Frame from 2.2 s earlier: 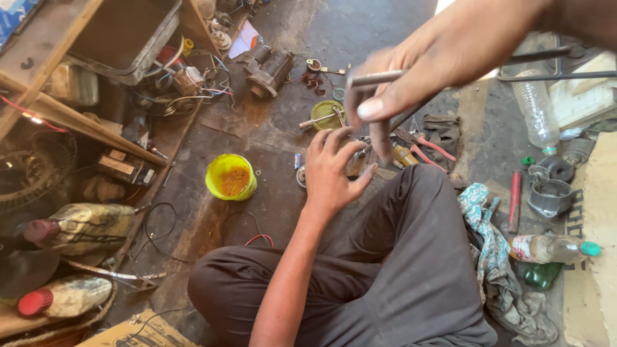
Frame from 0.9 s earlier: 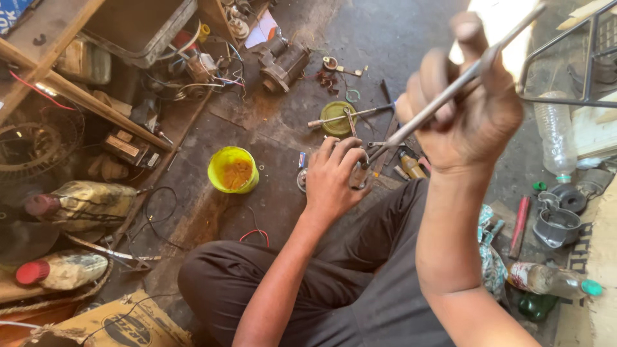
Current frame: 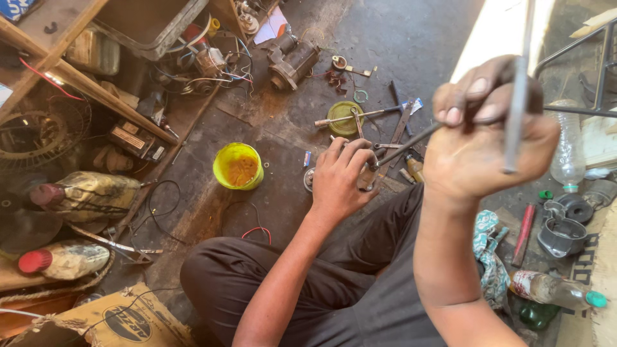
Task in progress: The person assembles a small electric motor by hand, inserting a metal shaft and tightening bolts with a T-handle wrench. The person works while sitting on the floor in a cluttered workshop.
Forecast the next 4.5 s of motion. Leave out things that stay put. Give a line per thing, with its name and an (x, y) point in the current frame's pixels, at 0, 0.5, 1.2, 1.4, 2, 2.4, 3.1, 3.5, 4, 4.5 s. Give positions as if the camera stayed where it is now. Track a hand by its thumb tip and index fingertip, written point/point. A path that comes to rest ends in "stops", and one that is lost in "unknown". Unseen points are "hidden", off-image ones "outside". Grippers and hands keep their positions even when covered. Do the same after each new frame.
T-handle socket wrench: (453, 118) (448, 116) (452, 125) (435, 106) (442, 125) (447, 105) (442, 132) (454, 117) (440, 115) (452, 123)
right hand: (526, 101)/(503, 76) (472, 85)/(466, 63) (522, 54)/(501, 4) (498, 58)/(496, 10) (515, 88)/(446, 67) (513, 69)/(467, 64) (513, 56)/(441, 38) (501, 101)/(498, 93) (507, 72)/(503, 48) (486, 98)/(489, 85)

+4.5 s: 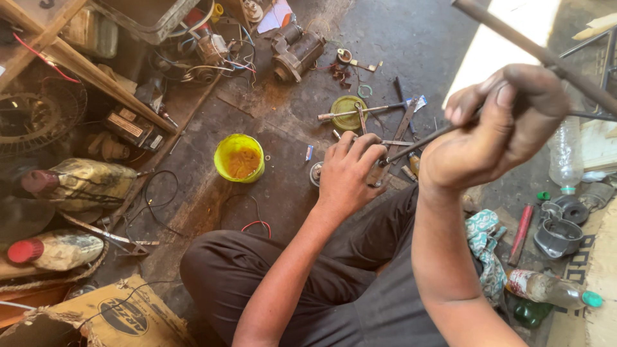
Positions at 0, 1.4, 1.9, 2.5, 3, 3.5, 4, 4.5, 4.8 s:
T-handle socket wrench: (468, 120) (478, 78) (479, 82) (510, 98) (484, 103) (504, 106) (497, 130) (458, 243) (407, 286)
small electric motor with silver end cap: (369, 169) (380, 161) (379, 164) (380, 166) (381, 165) (383, 173) (382, 171) (363, 169) (359, 170)
left hand: (383, 184)/(382, 151) (407, 152)/(400, 144) (407, 153)/(399, 145) (409, 153)/(401, 145) (409, 153)/(402, 145) (403, 174)/(401, 153) (408, 179)/(398, 155) (354, 167)/(355, 148) (342, 160)/(345, 157)
right hand: (505, 95)/(509, 82) (528, 77)/(473, 44) (506, 55)/(535, 54) (508, 65)/(532, 56) (465, 91)/(504, 81) (467, 74)/(486, 72) (470, 107)/(506, 96) (433, 243)/(463, 229) (372, 257)/(385, 254)

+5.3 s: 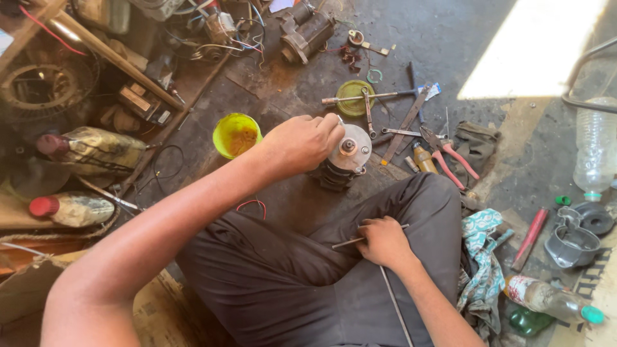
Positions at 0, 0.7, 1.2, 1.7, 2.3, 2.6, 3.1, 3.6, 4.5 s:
T-handle socket wrench: (385, 275) (381, 272) (379, 273) (376, 270) (379, 274) (398, 262) (516, 136) (412, 105) (396, 89)
small electric motor with silver end cap: (343, 156) (345, 160) (341, 161) (342, 163) (345, 163) (341, 152) (358, 151) (354, 150) (348, 150)
left hand: (324, 144)/(327, 136) (356, 152)/(360, 141) (351, 153)/(354, 138) (354, 150)/(351, 142) (353, 147)/(356, 137) (349, 173)/(340, 118) (385, 167)/(373, 126) (374, 157)/(370, 143) (371, 146)/(363, 138)
right hand: (359, 244)/(363, 240) (356, 242)/(364, 238) (353, 243)/(361, 238) (352, 241)/(359, 236) (351, 242)/(359, 235) (378, 216)/(391, 224) (616, 130)/(564, 133) (438, 106)/(425, 88) outside/(392, 35)

